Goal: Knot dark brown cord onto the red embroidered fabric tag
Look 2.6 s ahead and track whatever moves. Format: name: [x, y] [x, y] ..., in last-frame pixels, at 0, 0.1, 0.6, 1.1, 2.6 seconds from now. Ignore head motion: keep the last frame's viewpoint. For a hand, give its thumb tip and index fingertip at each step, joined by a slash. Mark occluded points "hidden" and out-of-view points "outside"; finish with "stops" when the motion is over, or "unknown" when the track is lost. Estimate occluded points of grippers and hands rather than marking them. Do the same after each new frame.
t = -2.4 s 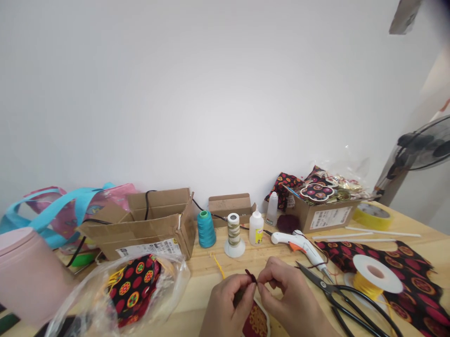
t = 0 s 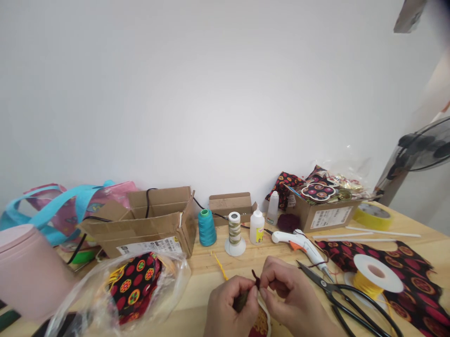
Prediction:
dark brown cord: [257, 280] [256, 280] [251, 278] [245, 276] [251, 276]
left hand: [254, 286]/[258, 297] [254, 286]/[259, 296] [255, 277]/[258, 287] [253, 277]/[254, 289] [268, 291]/[266, 280]
right hand: [263, 289]/[263, 297] [263, 288]/[263, 297] [256, 289]/[259, 299] [254, 292]/[261, 300] [255, 278]/[263, 289]

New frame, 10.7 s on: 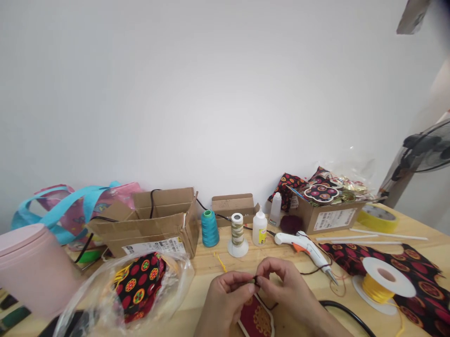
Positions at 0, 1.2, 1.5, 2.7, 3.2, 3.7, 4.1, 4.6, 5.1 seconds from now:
left hand: [258, 284]/[254, 277] [259, 283]/[255, 281] [257, 283]/[254, 282] [256, 288]/[256, 289] [253, 287]/[256, 290] [251, 290]/[257, 292] [250, 288]/[256, 288] [249, 291]/[256, 289] [250, 290]/[260, 290]
right hand: [259, 277]/[259, 282] [259, 280]/[262, 286] [258, 280]/[261, 287] [265, 281]/[262, 290] [267, 281]/[262, 292] [267, 285]/[262, 294] [266, 283]/[260, 293] [262, 283]/[263, 295] [266, 281]/[259, 288]

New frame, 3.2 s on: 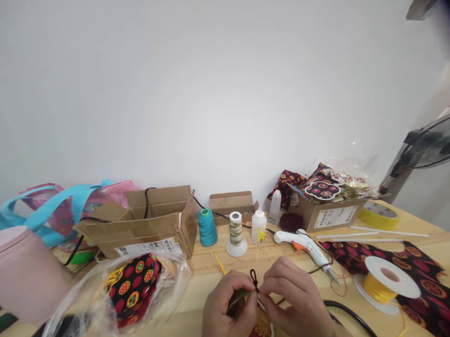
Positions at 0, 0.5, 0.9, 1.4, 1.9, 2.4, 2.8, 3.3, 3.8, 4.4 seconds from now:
left hand: [251, 290]/[255, 294] [249, 293]/[256, 296] [248, 291]/[255, 292] [247, 295]/[255, 294] [249, 294]/[258, 295] [253, 295]/[261, 298] [257, 295]/[260, 302] [255, 294]/[258, 299] [256, 286]/[253, 284] [256, 284]/[251, 283]
right hand: [267, 285]/[261, 297] [266, 288]/[261, 299] [265, 286]/[258, 298] [261, 287]/[262, 300] [265, 285]/[258, 293] [267, 290]/[263, 298] [264, 292]/[265, 298] [261, 287]/[263, 291] [255, 277]/[258, 286] [259, 283]/[257, 290]

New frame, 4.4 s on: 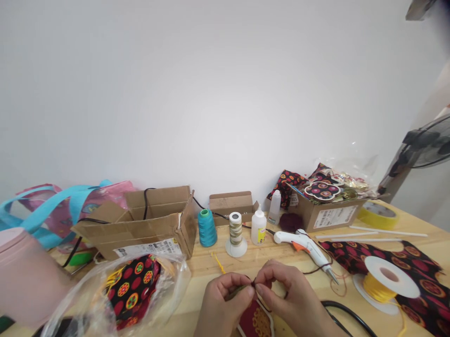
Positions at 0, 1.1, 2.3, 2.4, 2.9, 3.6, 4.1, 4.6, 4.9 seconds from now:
left hand: [257, 286]/[251, 284] [256, 290]/[254, 291] [254, 296]/[257, 299] [254, 296]/[258, 300] [255, 296]/[258, 298] [255, 293]/[255, 293] [255, 288]/[257, 292] [254, 295]/[256, 294] [248, 293]/[253, 294]
right hand: [259, 284]/[258, 292] [260, 288]/[260, 296] [265, 290]/[255, 292] [265, 289]/[257, 295] [266, 288]/[263, 296] [261, 289]/[257, 294] [267, 291]/[263, 297] [266, 292]/[263, 299] [267, 292]/[263, 294]

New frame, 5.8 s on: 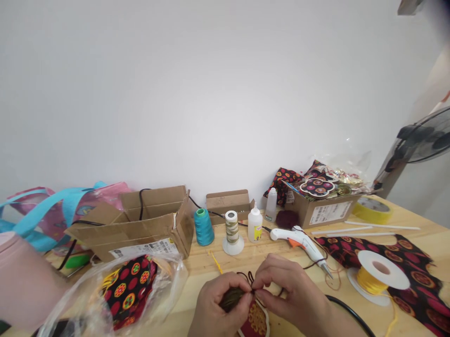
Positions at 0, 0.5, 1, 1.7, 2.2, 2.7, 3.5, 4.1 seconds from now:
left hand: [246, 294]/[253, 296] [249, 294]/[252, 293] [250, 289]/[249, 290] [250, 290]/[248, 289] [248, 290]/[246, 288] [249, 296]/[249, 293] [248, 285]/[247, 287] [252, 282]/[250, 294]
right hand: [258, 288]/[253, 294] [258, 287]/[255, 292] [256, 287]/[255, 294] [249, 284]/[254, 290] [251, 284]/[252, 284] [256, 288]/[254, 293] [251, 284]/[252, 289] [252, 280]/[252, 288]

